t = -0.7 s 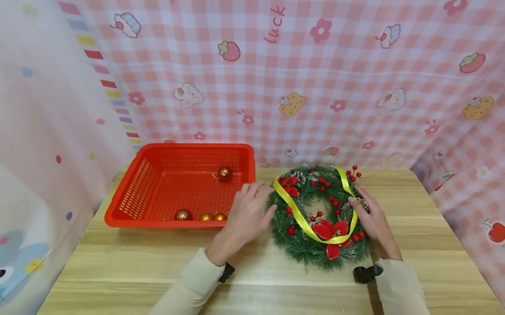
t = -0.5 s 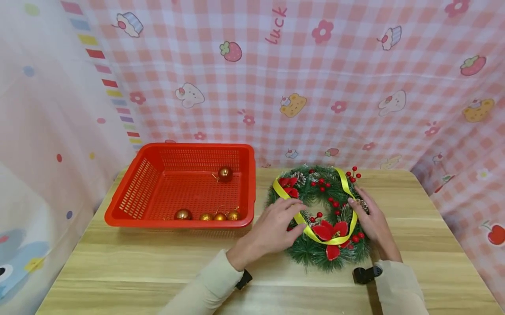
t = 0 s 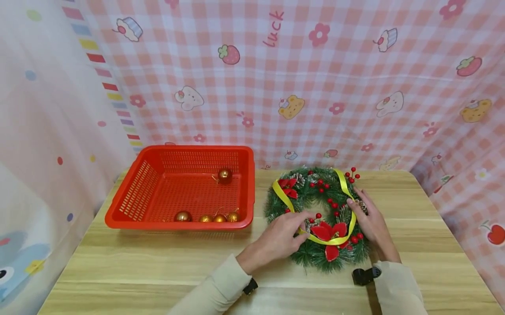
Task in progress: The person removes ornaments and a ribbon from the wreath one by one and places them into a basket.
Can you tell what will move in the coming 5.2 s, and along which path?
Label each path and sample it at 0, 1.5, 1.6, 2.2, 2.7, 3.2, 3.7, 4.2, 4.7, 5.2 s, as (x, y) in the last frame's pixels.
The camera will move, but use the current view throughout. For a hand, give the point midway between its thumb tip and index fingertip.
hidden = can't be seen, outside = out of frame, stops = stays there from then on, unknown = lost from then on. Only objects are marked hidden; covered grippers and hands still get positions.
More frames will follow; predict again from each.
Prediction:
yellow satin ribbon: (334, 242) (258, 162) (253, 161) (200, 165) (163, 161) (138, 168) (151, 182) (158, 193) (183, 198) (200, 205)
left hand: (310, 222) (221, 152) (214, 149) (145, 134) (85, 138) (60, 139) (112, 141) (153, 158) (182, 171) unknown

